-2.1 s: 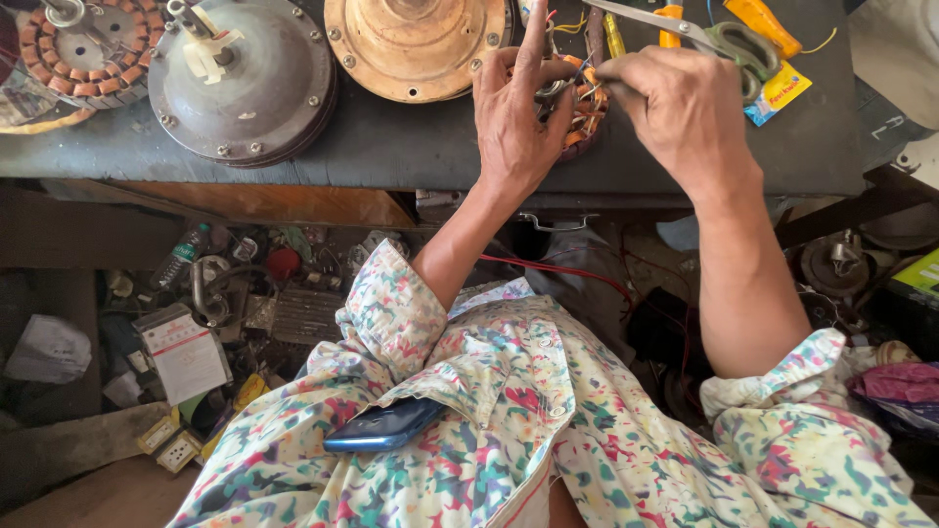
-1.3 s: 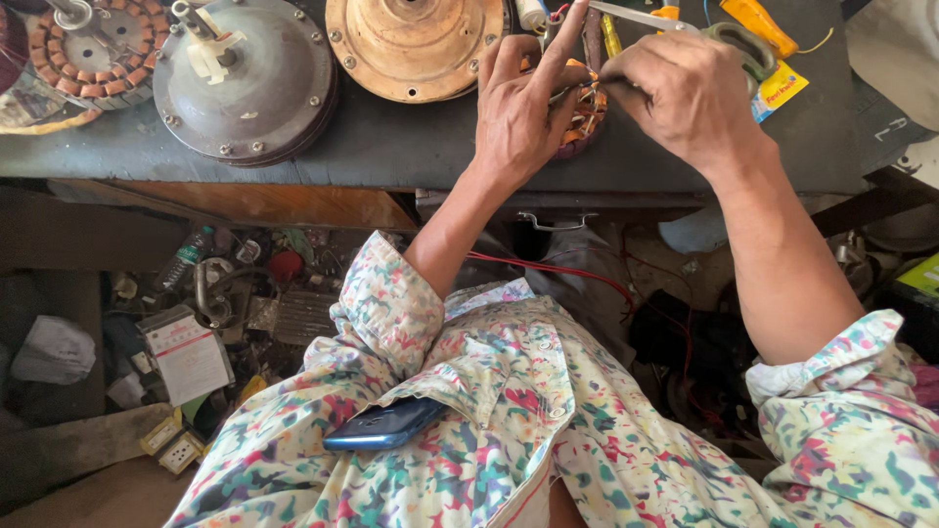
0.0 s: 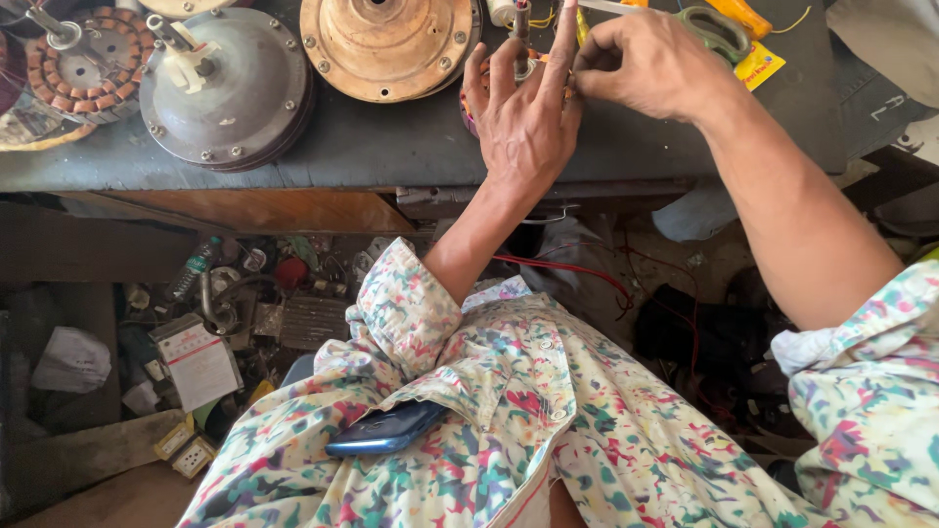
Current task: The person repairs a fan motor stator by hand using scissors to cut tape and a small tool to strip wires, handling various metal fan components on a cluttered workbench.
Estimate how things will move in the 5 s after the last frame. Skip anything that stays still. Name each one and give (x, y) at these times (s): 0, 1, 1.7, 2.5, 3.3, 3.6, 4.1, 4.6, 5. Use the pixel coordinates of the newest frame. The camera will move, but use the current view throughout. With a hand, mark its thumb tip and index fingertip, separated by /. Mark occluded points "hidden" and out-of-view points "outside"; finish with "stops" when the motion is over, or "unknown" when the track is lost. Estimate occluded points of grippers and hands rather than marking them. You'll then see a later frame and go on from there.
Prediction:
right hand: (581, 87)/(589, 64) (594, 75)/(587, 87) (595, 80)/(591, 97) (585, 93)/(605, 74) (587, 92)/(606, 82) (594, 96)/(593, 103) (591, 102)/(609, 84) (604, 77)/(589, 103) (597, 100)/(609, 91)

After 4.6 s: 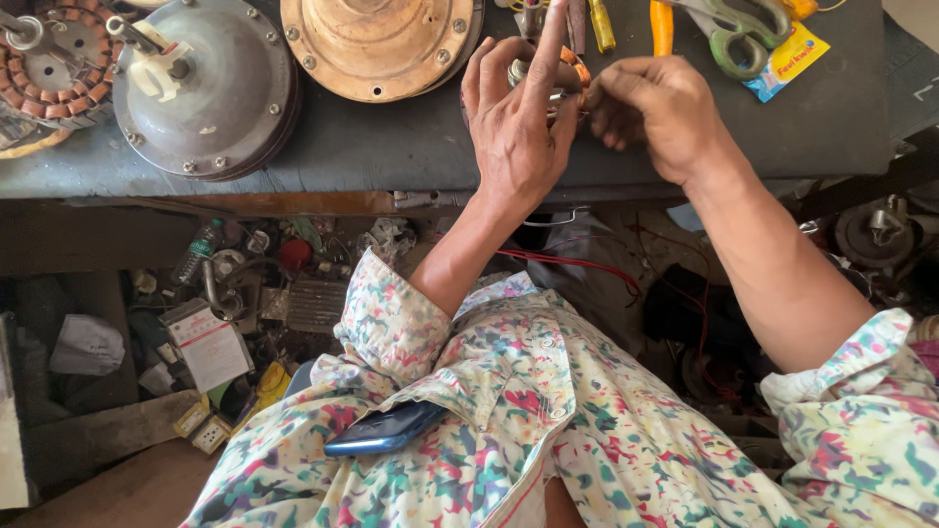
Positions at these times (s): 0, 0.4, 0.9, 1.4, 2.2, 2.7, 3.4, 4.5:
left hand: (567, 95)/(554, 8) (572, 97)/(552, 7) (570, 96)/(553, 7) (569, 96)/(550, 7) (565, 95)/(548, 7) (565, 92)/(539, 7) (534, 101)/(491, 21) (520, 84)/(491, 4)
right hand: (605, 73)/(590, 100) (598, 99)/(611, 91) (596, 85)/(584, 113) (585, 102)/(599, 91) (588, 97)/(598, 89) (583, 92)/(586, 86) (576, 67)/(570, 61) (542, 78)/(530, 59)

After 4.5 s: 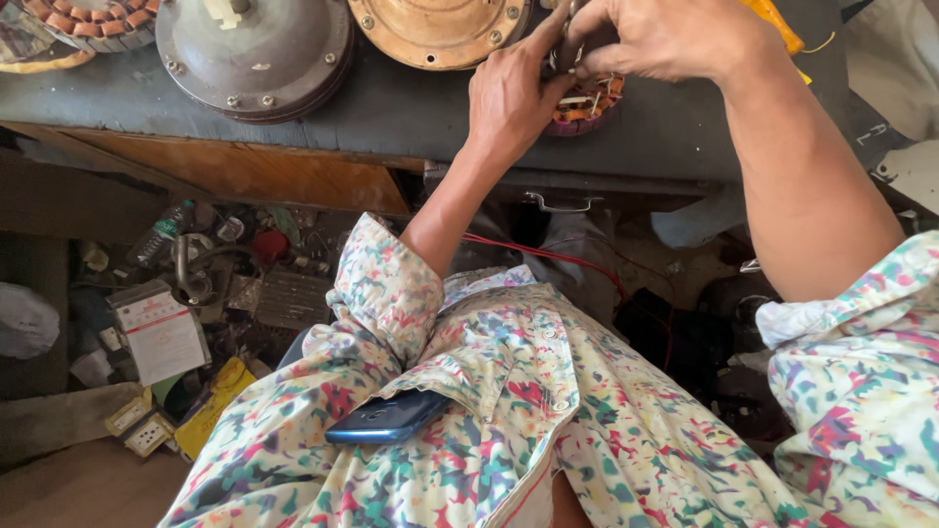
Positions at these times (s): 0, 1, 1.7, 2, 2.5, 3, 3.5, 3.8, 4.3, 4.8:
right hand: (597, 69)/(586, 52) (584, 75)/(583, 42) (598, 77)/(590, 42) (594, 77)/(594, 44) (589, 79)/(593, 48) (592, 76)/(603, 41) (596, 76)/(602, 44) (603, 75)/(605, 42) (603, 78)/(597, 40) (606, 73)/(597, 38)

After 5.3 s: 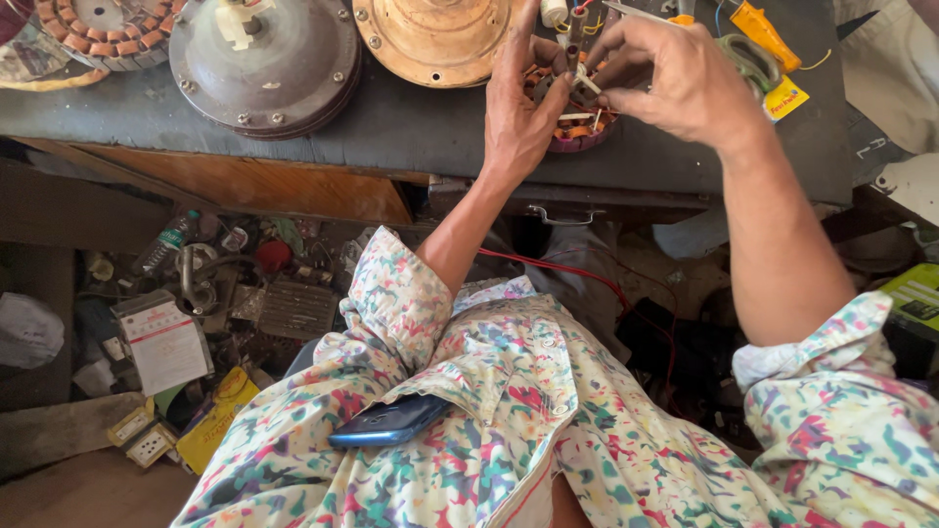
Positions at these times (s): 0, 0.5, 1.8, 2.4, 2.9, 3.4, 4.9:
small copper-wound fan stator with shaft and white wire sleeves: (565, 94) (571, 97) (592, 97) (590, 99) (591, 103) (591, 103) (574, 98)
left hand: (565, 78)/outside (585, 91)/(587, 5) (608, 94)/(669, 15) (618, 102)/(667, 18) (621, 103)/(676, 24) (617, 106)/(665, 24) (566, 81)/outside
right hand: (604, 100)/(605, 59) (610, 99)/(609, 83) (627, 108)/(628, 92) (621, 105)/(633, 91) (622, 109)/(640, 78) (623, 110)/(642, 75) (586, 89)/(596, 74)

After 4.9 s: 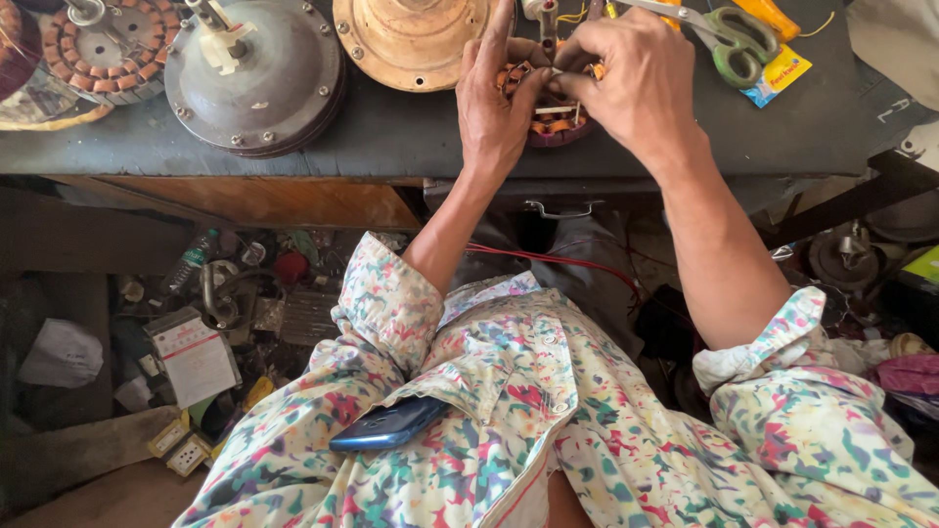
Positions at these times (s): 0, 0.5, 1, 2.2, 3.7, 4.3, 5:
right hand: (560, 82)/(568, 65) (573, 70)/(574, 50) (562, 81)/(564, 56) (581, 81)/(582, 56) (587, 99)/(585, 73) (589, 95)/(586, 61) (564, 90)/(571, 66)

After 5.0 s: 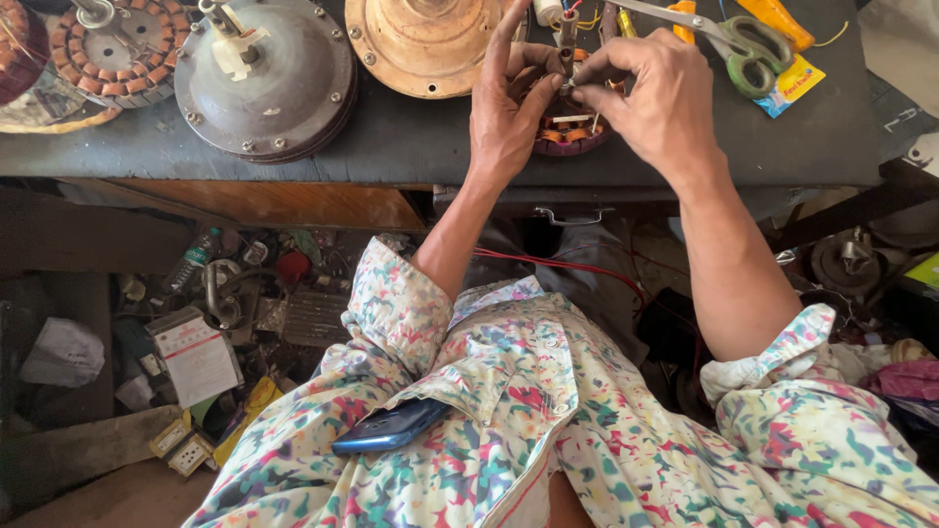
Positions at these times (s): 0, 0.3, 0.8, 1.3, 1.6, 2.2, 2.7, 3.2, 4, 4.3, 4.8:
small copper-wound fan stator with shaft and white wire sleeves: (563, 100) (567, 98) (568, 99) (561, 99) (559, 98) (564, 100) (564, 99) (566, 98) (577, 83) (570, 91) (569, 98)
left hand: (556, 81)/outside (559, 76)/outside (560, 79)/(531, 2) (556, 83)/(522, 0) (552, 68)/outside outside outside/(561, 6) outside/(576, 6) (558, 77)/(522, 7) (564, 126)/(535, 46) (592, 149)/(551, 77)
right hand: (578, 96)/(585, 73) (599, 81)/(595, 67) (590, 97)/(593, 73) (583, 101)/(588, 80) (571, 113)/(573, 87) (584, 115)/(583, 100) (584, 109)/(595, 89) (599, 101)/(604, 79) (615, 116)/(627, 90) (613, 105)/(621, 91) (611, 102)/(637, 99)

